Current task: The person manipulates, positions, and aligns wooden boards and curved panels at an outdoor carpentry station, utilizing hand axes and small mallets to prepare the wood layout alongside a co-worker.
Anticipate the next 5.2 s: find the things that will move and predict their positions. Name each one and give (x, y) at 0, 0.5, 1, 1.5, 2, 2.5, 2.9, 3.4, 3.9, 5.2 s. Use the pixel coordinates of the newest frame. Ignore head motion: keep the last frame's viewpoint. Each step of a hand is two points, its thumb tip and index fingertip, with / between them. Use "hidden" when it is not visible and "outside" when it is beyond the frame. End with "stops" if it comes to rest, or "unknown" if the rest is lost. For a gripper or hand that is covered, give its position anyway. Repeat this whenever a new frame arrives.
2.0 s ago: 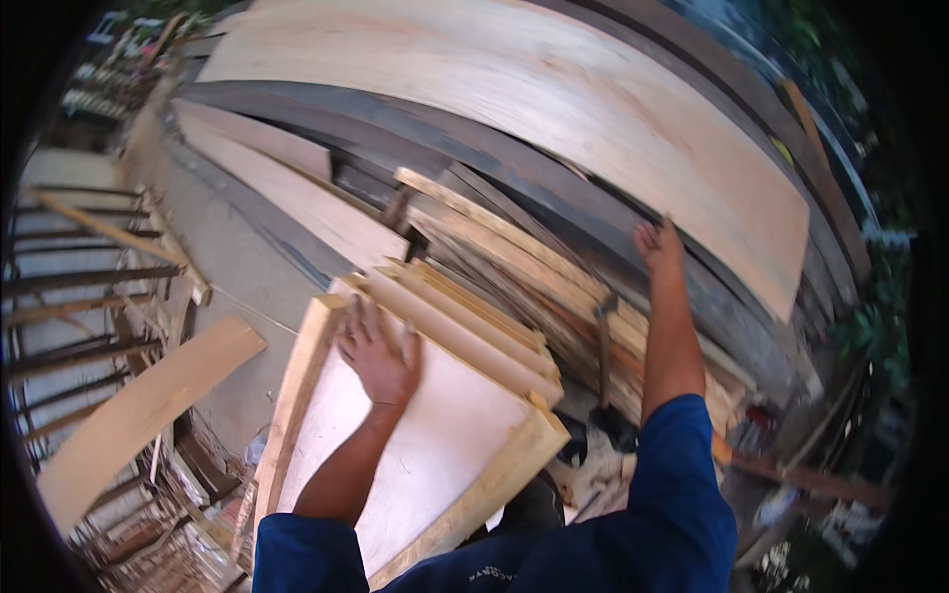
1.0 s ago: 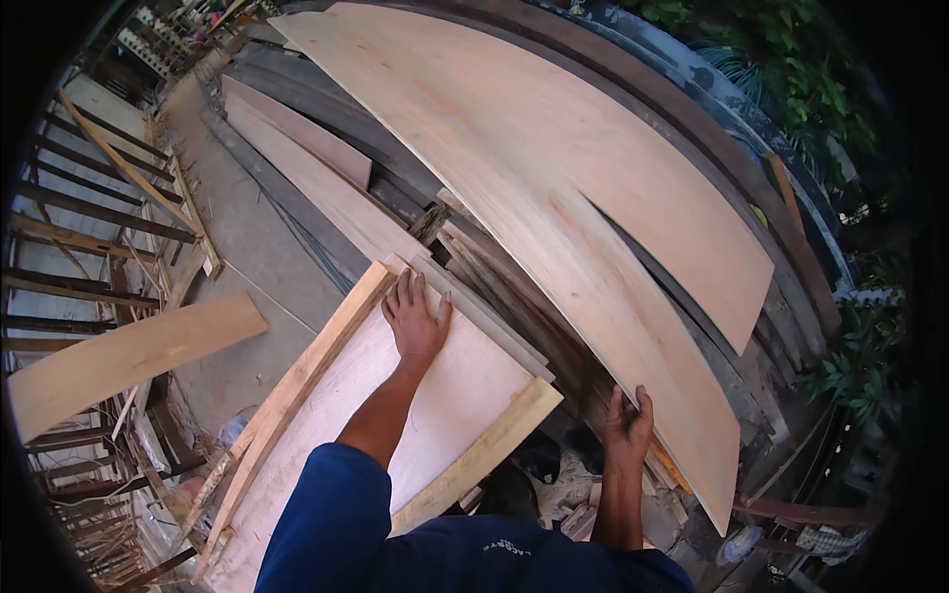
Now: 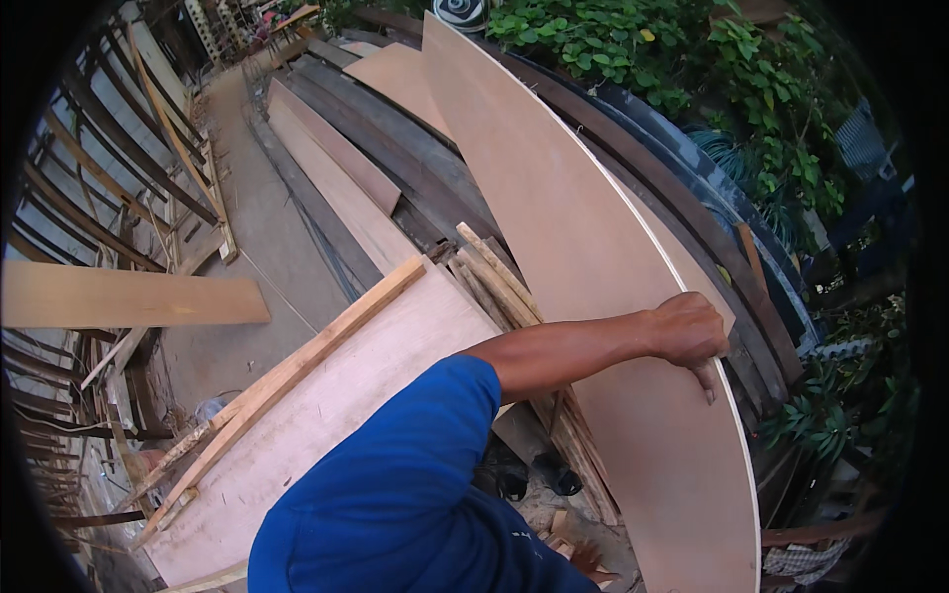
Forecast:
long plywood sheet: (586, 267) (656, 220) (649, 291) (612, 306) (553, 238) (343, 162) (169, 177) (141, 295) (180, 461) (322, 437)
left hand: (703, 401)/(699, 353) (797, 310)/(783, 255) (724, 354)/(725, 322) (542, 247)/(543, 251) (522, 251)/(520, 252) (299, 244)/(307, 220) (78, 391)/(79, 340) (116, 481)/(109, 451) (185, 530)/(181, 518) (242, 566)/(242, 552)
right hand: (640, 562)/(628, 540) (681, 560)/(683, 540) outside/(660, 580) (634, 588)/(635, 569) (693, 509)/(688, 493) (718, 385)/(706, 367) (702, 285)/(689, 266) (686, 208)/(673, 193) (580, 229)/(558, 206) (396, 456)/(391, 447)

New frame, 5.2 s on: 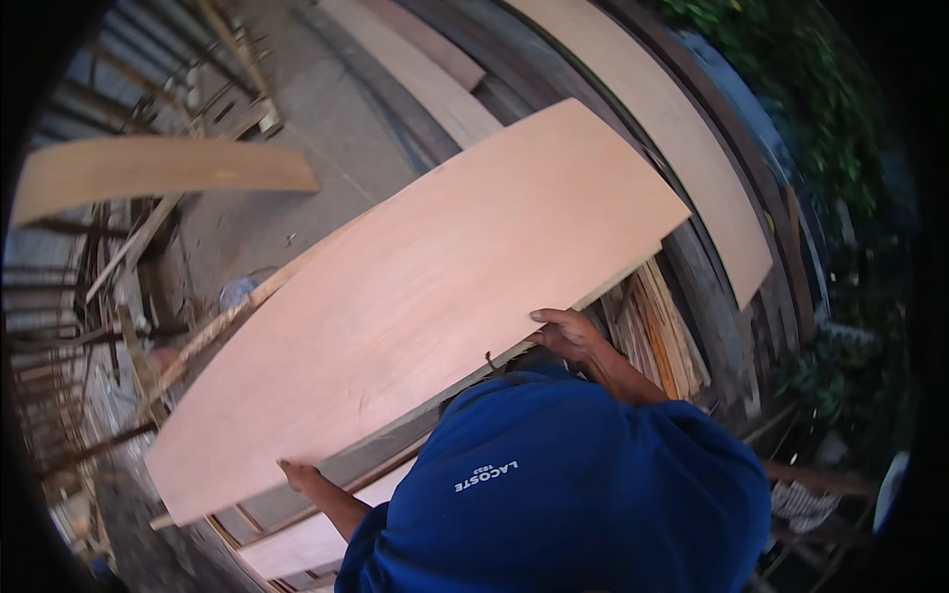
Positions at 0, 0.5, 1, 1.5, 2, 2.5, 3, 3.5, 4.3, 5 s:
long plywood sheet: (423, 296) (419, 286) (399, 283) (403, 309) stops
black plastic bag: (601, 370) (601, 370) (601, 370) (601, 370) (597, 365) (652, 365) (704, 240) (549, 215) (526, 223) (528, 225)
wooden-handled hatchet: hidden (624, 282) (624, 282) (624, 282) (624, 282) (624, 282) (624, 282) (624, 282) (614, 285) (656, 221)
left hand: (279, 474)/(279, 457) (264, 453)/(274, 452) (313, 341)/(280, 334) (560, 262)/(561, 231) (565, 259)/(560, 224) (559, 273)/(565, 243) (573, 259)/(564, 213) (514, 248)/(511, 248) (517, 235)/(504, 218) (506, 223)/(489, 210)
right hand: (534, 310)/(519, 303) (519, 360)/(518, 365) (562, 417)/(557, 421) (578, 389)/(579, 391) (580, 353)/(583, 353) (643, 364)/(645, 361) (666, 301)/(681, 287) (607, 294)/(619, 277) (607, 293)/(613, 292) (652, 215)/(648, 213)

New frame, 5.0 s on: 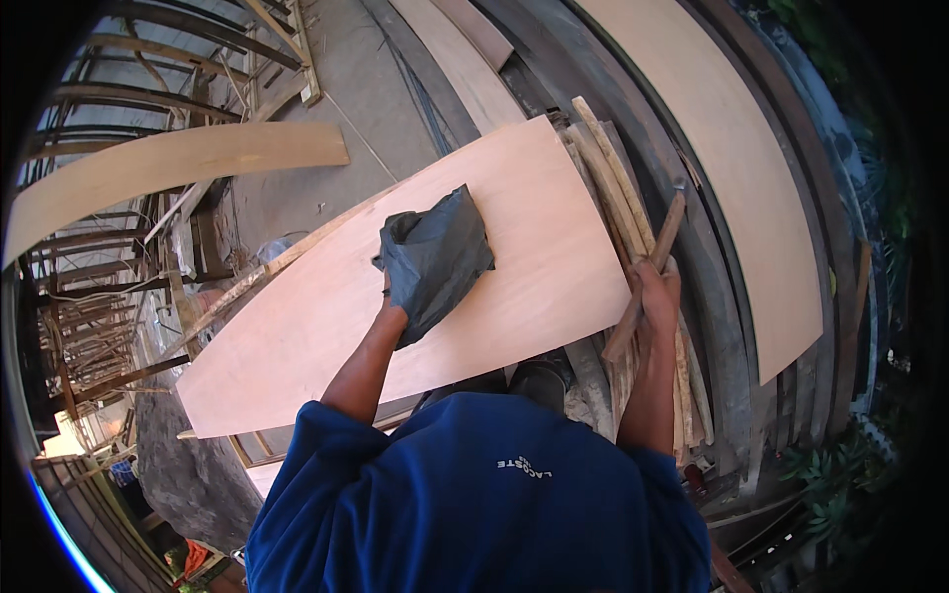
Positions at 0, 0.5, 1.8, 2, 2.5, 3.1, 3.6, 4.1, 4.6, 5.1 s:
long plywood sheet: (385, 304) (385, 304) (410, 290) (408, 291) (406, 292) (391, 288) (405, 292) (403, 276) (401, 266) (400, 265)
black plastic bag: (436, 262) (425, 245) stops
wooden-handled hatchet: (652, 264) (603, 202) (588, 198) (586, 199) (595, 180) (580, 181) (585, 173) (552, 235) (552, 237) (555, 146)
small nail: hidden hidden hidden hidden hidden hidden hidden (484, 138) (497, 125) (502, 131)
left hand: (430, 252)/(420, 233) (308, 297)/(307, 291) (387, 210)/(374, 207) (387, 210)/(376, 206) (390, 212)/(382, 208) (392, 212)/(387, 207) (393, 192)/(390, 186) (483, 142)/(492, 136) (499, 135)/(503, 130) (505, 140)/(507, 134)
right hand: (639, 257)/(642, 251) (583, 198)/(599, 195) (556, 200)/(586, 200) (557, 198)/(585, 199) (573, 200)/(608, 184) (578, 217)/(592, 178) (581, 221)/(600, 181) (549, 270)/(565, 241) (541, 258)/(544, 254) (540, 181)/(562, 151)

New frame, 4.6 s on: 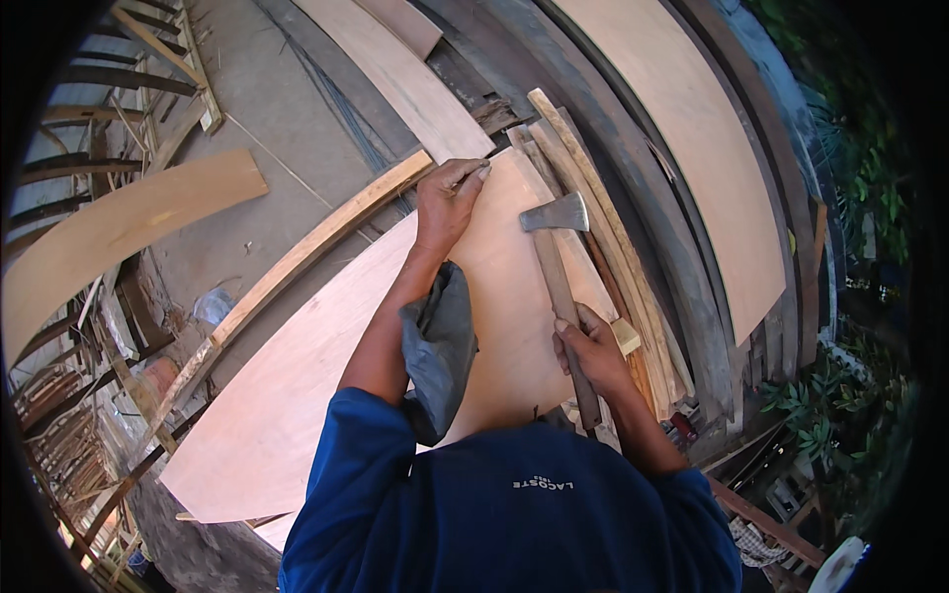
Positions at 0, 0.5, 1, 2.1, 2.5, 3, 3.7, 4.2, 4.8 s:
wooden-handled hatchet: (562, 294) (578, 206) (541, 220) (677, 212) (631, 171) (644, 238) (568, 198) (596, 173) (577, 200)
left hand: (483, 174)/(484, 165) (489, 178)/(489, 168) (487, 178)/(482, 159) (465, 200)/(454, 189) (467, 200)/(457, 181) (470, 208)/(459, 186) (465, 198)/(457, 188) (448, 193)/(443, 188) (438, 180)/(430, 158)
right hand: (558, 323)/(552, 310) (572, 261)/(596, 221) (560, 267)/(574, 231) (625, 251)/(635, 213) (626, 228)/(636, 193) (617, 241)/(622, 241) (601, 228)/(608, 212) (595, 215)/(606, 209) (577, 220)/(597, 210)

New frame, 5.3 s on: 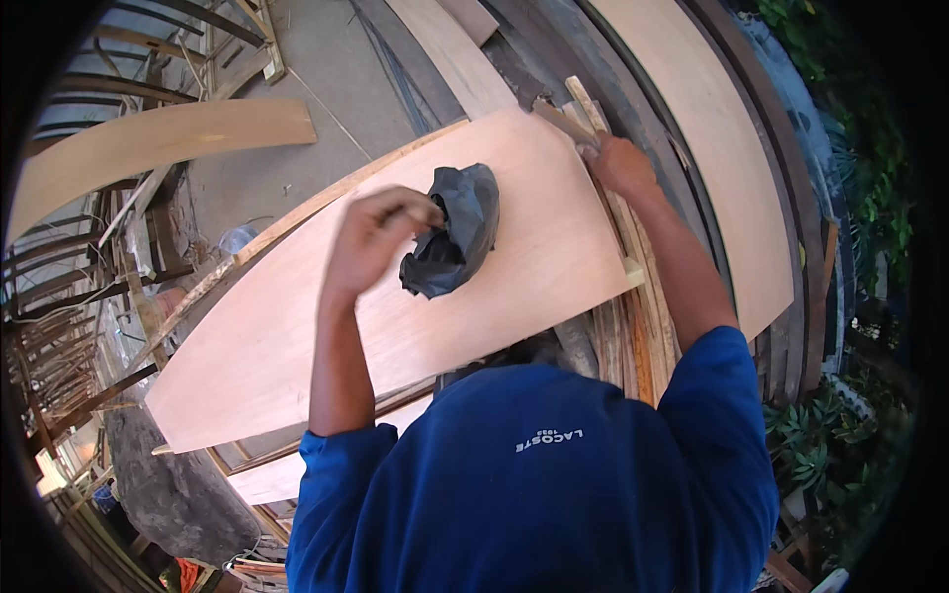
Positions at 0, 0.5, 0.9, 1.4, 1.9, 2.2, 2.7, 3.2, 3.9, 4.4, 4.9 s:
black plastic bag: (452, 230) (434, 223) (433, 229) (493, 241) (534, 250) stops
wooden-handled hatchet: (571, 130) (681, 283) (640, 313) (638, 248) (637, 243) (634, 237) (626, 232) (655, 287) (638, 289) (645, 289) (688, 305)
left hand: (417, 203)/(429, 196) (463, 212)/(465, 197) (434, 206)/(438, 197) (457, 266)/(466, 239) (551, 313)/(568, 269) (549, 314)/(565, 268) (546, 306)/(563, 268) (597, 288)/(609, 240) (597, 275)/(590, 239) (590, 299)/(605, 239) (554, 222)/(562, 195)
right hand: (583, 153)/(602, 151) (672, 292)/(680, 288) (625, 326)/(623, 326) (621, 255)/(625, 245) (615, 255)/(618, 248) (619, 254)/(616, 239) (610, 246)/(612, 236) (640, 313)/(649, 301) (640, 323)/(650, 306) (644, 331)/(654, 312) (660, 325)/(667, 314)

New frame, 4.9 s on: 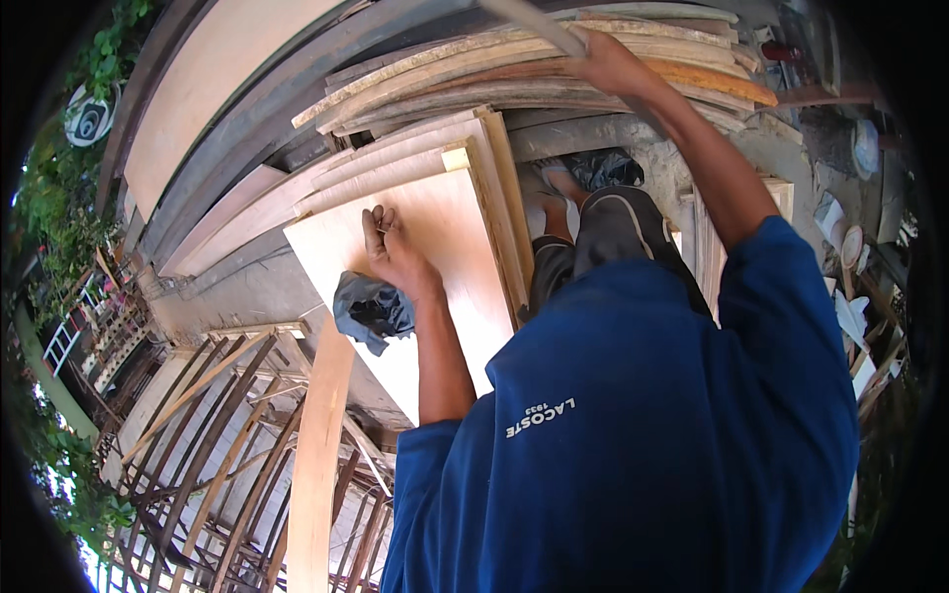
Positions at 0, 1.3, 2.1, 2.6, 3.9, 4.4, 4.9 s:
wooden-handled hatchet: (549, 30) (510, 92) (511, 145) (517, 136) (552, 155) (506, 188) (552, 191)
small nail: (381, 222) (437, 195) (441, 188) (452, 189) (457, 183) (457, 183) hidden
left hand: (391, 234)/(369, 212) (439, 197)/(436, 189) (448, 196)/(444, 188) (460, 195)/(454, 186) (491, 208)/(450, 185) (487, 214)/(435, 197) (496, 212)/(436, 196)
right hand: (569, 85)/(561, 62) (578, 112)/(562, 92) (579, 165)/(560, 143) (572, 171)/(572, 147) (570, 200)/(584, 183) (548, 235)/(561, 207) (544, 235)/(561, 212)

